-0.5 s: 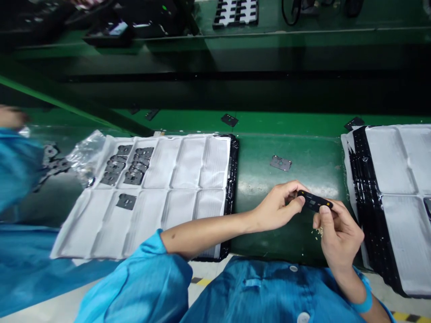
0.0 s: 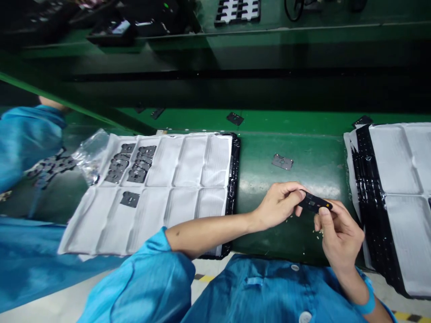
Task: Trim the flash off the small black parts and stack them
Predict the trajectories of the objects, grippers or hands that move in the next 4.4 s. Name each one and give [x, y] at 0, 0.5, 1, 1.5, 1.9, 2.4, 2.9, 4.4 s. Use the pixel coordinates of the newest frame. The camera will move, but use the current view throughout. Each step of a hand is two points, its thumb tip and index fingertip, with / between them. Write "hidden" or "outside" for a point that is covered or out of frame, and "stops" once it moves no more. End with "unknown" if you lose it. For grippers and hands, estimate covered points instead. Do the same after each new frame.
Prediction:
small black plastic plate: [315, 204] [317, 209] [315, 212] [311, 214] [302, 209] [296, 207] [283, 181] [282, 166]
small black plastic plate: [235, 118] [235, 118] [235, 118] [235, 118] [235, 118] [235, 118] [235, 118] [272, 118]
left hand: [306, 193]/[309, 202] [315, 200]/[315, 209] [310, 206]/[313, 215] [307, 213]/[310, 212] [295, 201]/[299, 207] [294, 201]/[295, 205] [278, 176]/[280, 173] [272, 124]/[268, 118]
right hand: [321, 209]/[316, 206] [328, 206]/[320, 205] [326, 206]/[318, 210] [321, 207]/[314, 205] [311, 210]/[305, 204] [307, 215]/[301, 199] [306, 214]/[302, 209] [303, 209]/[299, 209]

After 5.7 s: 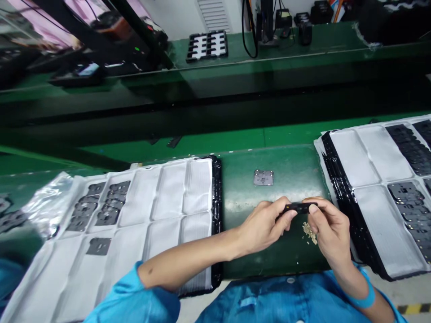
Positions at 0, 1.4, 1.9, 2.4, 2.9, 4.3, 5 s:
small black plastic plate: [300, 208] [300, 208] [293, 211] [291, 211] [289, 212] [294, 214] [293, 219]
left hand: [295, 213]/[289, 223] [295, 213]/[287, 223] [287, 208]/[282, 223] [287, 208]/[282, 221] [285, 203]/[278, 221] [289, 210]/[283, 228] [292, 215]/[285, 231]
right hand: [309, 206]/[302, 204] [309, 212]/[299, 210] [305, 213]/[297, 211] [304, 215]/[295, 210] [302, 218]/[292, 204] [306, 213]/[298, 208] [305, 210]/[299, 213]

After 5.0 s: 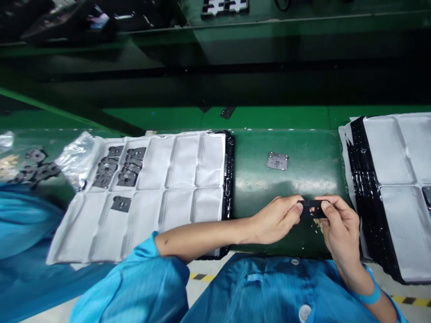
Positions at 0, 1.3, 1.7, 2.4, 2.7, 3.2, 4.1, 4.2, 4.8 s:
small black plastic plate: [312, 209] [277, 165] [278, 168] [275, 164] stops
small black plastic plate: [228, 112] [228, 112] [228, 112] [228, 112] [258, 134] [310, 172] [341, 202] [342, 203] [339, 199]
left hand: [310, 204]/[299, 218] [271, 166]/[273, 162] [272, 168]/[273, 158] [270, 142]/[267, 132] [259, 115]/[250, 107] [296, 160]/[292, 167] [313, 202]/[305, 207] [313, 203]/[305, 209] [311, 201]/[305, 205]
right hand: [322, 201]/[313, 202] [317, 204]/[306, 196] [318, 209]/[301, 197] [315, 205]/[303, 198] [316, 205]/[306, 199] [323, 194]/[318, 180] [326, 198]/[318, 194] [326, 199]/[318, 195] [326, 204]/[317, 200]

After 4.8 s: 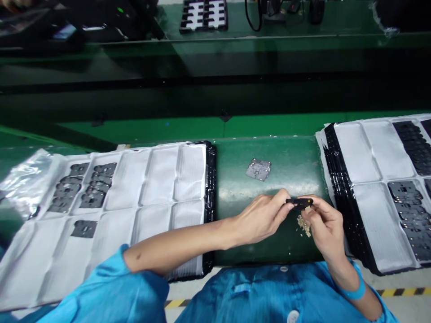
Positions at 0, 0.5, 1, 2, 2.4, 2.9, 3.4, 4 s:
small black plastic plate: [299, 203] [295, 205] [293, 206] [319, 202] [309, 208] [304, 206] [299, 208] [302, 212]
left hand: [290, 206]/[285, 210] [285, 198]/[280, 210] [283, 199]/[278, 208] [292, 220]/[296, 224] [300, 199]/[301, 204] [294, 197]/[297, 204] [293, 197]/[292, 208] [296, 206]/[294, 214]
right hand: [305, 207]/[297, 204] [304, 208]/[298, 206] [302, 210]/[296, 208] [326, 205]/[322, 203] [317, 209]/[313, 208] [312, 207]/[309, 207] [308, 209]/[302, 201] [309, 205]/[301, 207]

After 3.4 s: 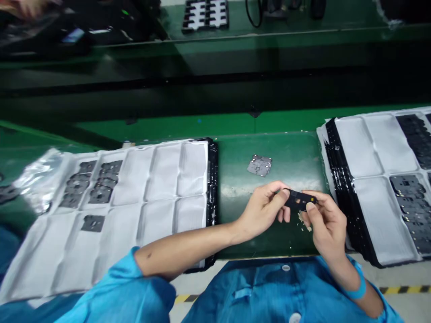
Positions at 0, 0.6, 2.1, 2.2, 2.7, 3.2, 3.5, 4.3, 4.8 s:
small black plastic plate: [299, 200] [303, 204] [279, 197] [277, 197] [256, 183] [259, 171] stops
left hand: [294, 190]/[293, 202] [297, 198]/[295, 208] [273, 192]/[270, 194] [273, 192]/[269, 194] [252, 178]/[251, 181] [251, 171]/[252, 165] [255, 182]/[255, 168] [249, 176]/[249, 172] [251, 177]/[253, 174]
right hand: [309, 203]/[303, 195] [310, 199]/[302, 201] [290, 194]/[286, 192] [289, 194]/[284, 193] [281, 205]/[276, 202] stops

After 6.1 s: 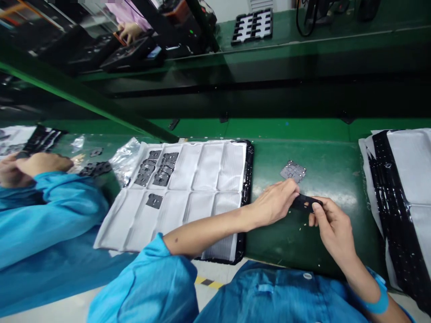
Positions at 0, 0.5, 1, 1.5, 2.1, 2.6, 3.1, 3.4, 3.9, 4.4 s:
small black plastic plate: [305, 204] [309, 203] [303, 206] [290, 176] stops
small black plastic plate: [224, 118] [224, 118] [224, 118] [224, 118] [224, 118] [235, 117] [245, 116] [252, 116] [335, 207] [338, 205]
left hand: [295, 193]/[296, 196] [305, 198]/[298, 200] [299, 210]/[302, 198] [283, 180]/[288, 171] [284, 179]/[292, 166] [261, 117]/[255, 113] [257, 118]/[250, 119] [255, 112]/[254, 114] [340, 206]/[338, 203] [335, 209]/[319, 216]
right hand: [313, 203]/[309, 197] [320, 204]/[309, 203] [316, 202]/[302, 205] [311, 208]/[305, 200] [307, 213]/[298, 209] [314, 210]/[308, 206] [323, 211]/[309, 203] [328, 219]/[318, 210] [346, 206]/[334, 204] [354, 212]/[343, 204]

